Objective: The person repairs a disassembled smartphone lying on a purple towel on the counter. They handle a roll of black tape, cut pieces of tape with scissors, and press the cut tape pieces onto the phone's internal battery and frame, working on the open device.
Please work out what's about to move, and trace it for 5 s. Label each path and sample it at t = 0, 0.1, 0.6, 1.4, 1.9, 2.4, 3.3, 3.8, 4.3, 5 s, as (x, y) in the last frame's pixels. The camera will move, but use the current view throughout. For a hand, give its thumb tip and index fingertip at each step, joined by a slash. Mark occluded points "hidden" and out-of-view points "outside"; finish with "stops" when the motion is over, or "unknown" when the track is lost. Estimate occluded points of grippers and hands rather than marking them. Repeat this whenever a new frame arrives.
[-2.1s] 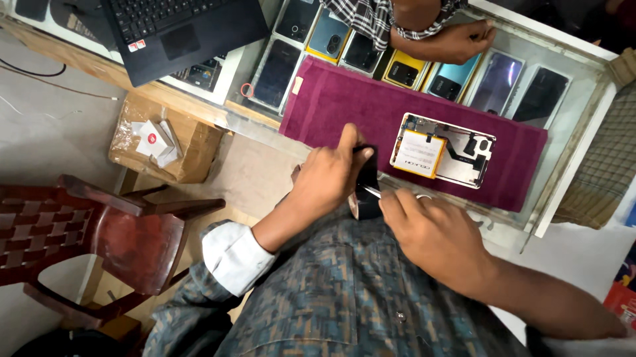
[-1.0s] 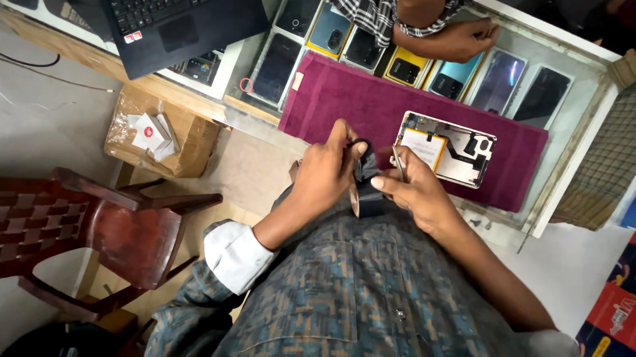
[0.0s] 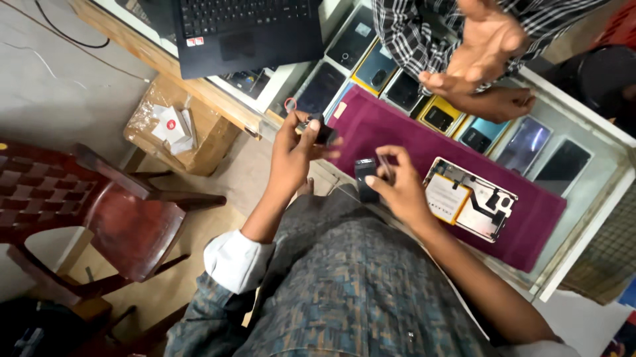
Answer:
roll of black tape: (367, 179) (360, 162) (367, 151) stops
piece of black tape: (323, 133) (328, 139) (375, 159) (449, 213) (462, 211) (472, 224) (484, 227) (479, 231) (481, 234) (473, 246)
metal tweezers: (386, 169) (374, 166) hidden hidden hidden hidden (532, 252) (533, 247) (535, 256) (500, 291)
left hand: (314, 122)/(316, 124) (319, 127)/(320, 127) (376, 169)/(370, 149) (446, 229)/(457, 199) (453, 212)/(448, 213) (465, 214)/(457, 224) (481, 223)/(477, 226) (480, 228)/(479, 225) (475, 229)/(478, 229) (472, 222)/(464, 235)
right hand: (366, 179)/(376, 151) (359, 168)/(371, 141) (397, 150)/(397, 145) (461, 209)/(463, 207) (482, 214)/(483, 211) (498, 227)/(504, 220) (514, 239)/(504, 215) (492, 233)/(490, 228) (498, 230)/(502, 230) (488, 256)/(498, 248)

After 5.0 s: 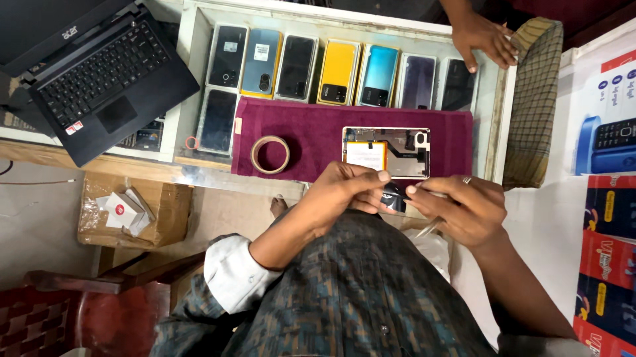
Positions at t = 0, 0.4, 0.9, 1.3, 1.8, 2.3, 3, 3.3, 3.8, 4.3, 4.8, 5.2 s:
piece of black tape: (394, 196) (394, 204) (397, 194) (390, 190) (386, 188) (382, 191) (385, 200) (393, 211) (406, 206) (405, 179) (403, 175) (405, 173)
metal tweezers: (429, 227) (421, 238) (434, 208) (443, 187) (433, 192) (426, 188) (427, 204) (425, 216) (437, 210) (442, 186) (433, 176) (430, 174)
left hand: (384, 175)/(387, 190) (389, 192)/(393, 192) (388, 193)/(392, 184) (386, 190)/(390, 180) (382, 194)/(386, 166) (372, 196)/(381, 157) (377, 207)/(382, 186) (384, 212)/(386, 200) (398, 211)/(399, 195) (373, 194)/(374, 184) (389, 194)/(399, 175) (389, 200)/(402, 174)
right hand: (408, 200)/(411, 189) (401, 208)/(410, 195) (424, 187)/(405, 177) (400, 189)/(400, 188) (394, 191)/(399, 186) (390, 203)/(394, 175) (390, 203)/(391, 200) (397, 218)/(394, 209) (413, 208)/(409, 206) (417, 184)/(417, 181) (411, 176)/(412, 175) (409, 176)/(410, 173)

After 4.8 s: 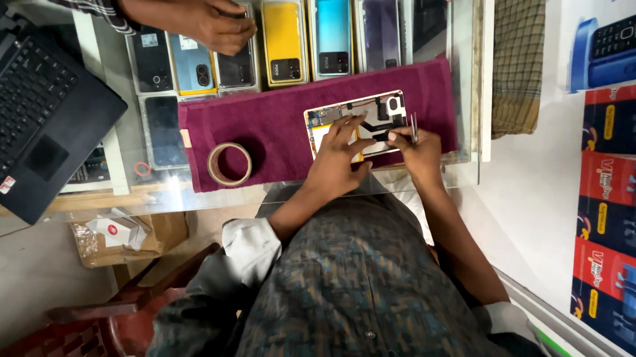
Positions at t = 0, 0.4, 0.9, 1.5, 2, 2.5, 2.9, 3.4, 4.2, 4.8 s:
metal tweezers: (413, 130) (410, 129) (402, 127) (410, 124) (435, 131) (404, 132) (402, 131) (398, 125) (401, 131) (396, 127)
left hand: (368, 165)/(374, 142) (370, 170)/(377, 139) (369, 170)/(378, 138) (364, 165)/(375, 136) (370, 159)/(374, 127) (369, 152)/(365, 118) stops
right hand: (390, 135)/(391, 133) (387, 136)/(388, 132) (387, 134)/(399, 127) (389, 131)/(404, 136) (435, 136)/(434, 127) (407, 135)/(404, 130) (402, 134)/(398, 130) stops

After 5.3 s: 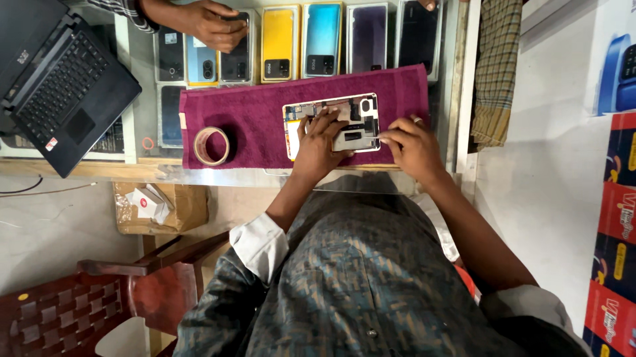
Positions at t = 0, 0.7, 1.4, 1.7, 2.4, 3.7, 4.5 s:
metal tweezers: (380, 137) (378, 135) (370, 135) (372, 134) (390, 126) (354, 149) (357, 148)
left hand: (351, 155)/(345, 124) (352, 155)/(345, 124) (352, 154)/(345, 123) (352, 155)/(346, 123) (345, 148)/(346, 122) (274, 176)/(281, 166) (247, 182)/(256, 171)
right hand: (383, 139)/(381, 136) (379, 136)/(378, 133) (376, 138)/(371, 135) (378, 137)/(377, 135) (395, 132)/(396, 126) (359, 155)/(362, 155) (363, 146)/(367, 148)

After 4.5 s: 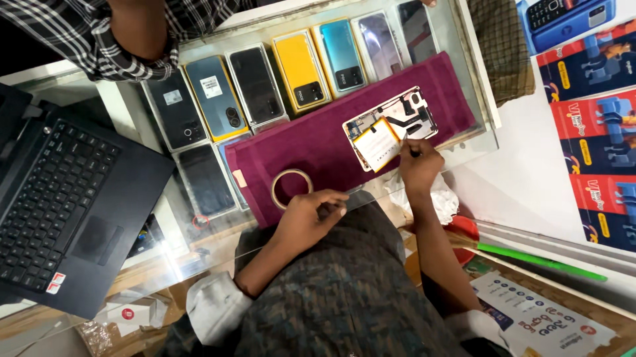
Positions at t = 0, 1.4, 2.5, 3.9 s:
roll of black tape: (292, 188) (290, 185) (308, 166) (373, 171)
metal tweezers: (406, 142) (434, 139) (455, 110) (455, 110)
left hand: (344, 211)/(346, 197) (321, 200)/(314, 179) (341, 190)/(281, 152) (398, 210)/(382, 180)
right hand: (405, 139)/(408, 140) (431, 141)/(436, 132) (381, 139)/(375, 128) (400, 174)/(388, 163)

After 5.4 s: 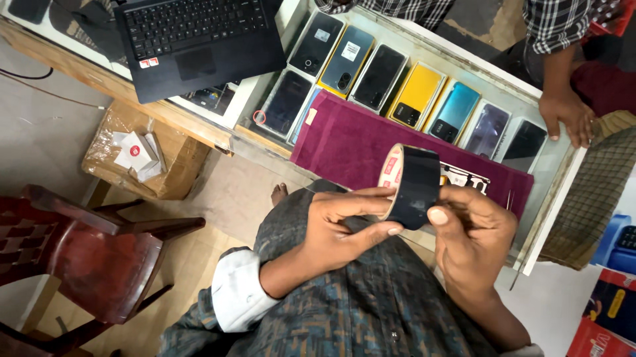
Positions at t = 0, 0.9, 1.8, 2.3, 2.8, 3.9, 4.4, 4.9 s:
roll of black tape: (410, 186) (393, 220) (353, 258) (349, 252) (353, 258) (356, 258) (354, 257) (353, 252)
left hand: (396, 226)/(396, 206) (365, 198)/(378, 207) (355, 226)/(358, 233) (348, 222)/(352, 231) (354, 226)/(355, 229) (357, 225)/(360, 227) (354, 219)/(354, 224) (355, 212)/(360, 219)
right hand: (437, 211)/(434, 193) (436, 208)/(450, 199) (383, 260)/(382, 250) (374, 253)/(378, 243) (385, 253)/(383, 245) (385, 254)/(389, 242) (386, 248)/(390, 243) (380, 248)/(386, 239)

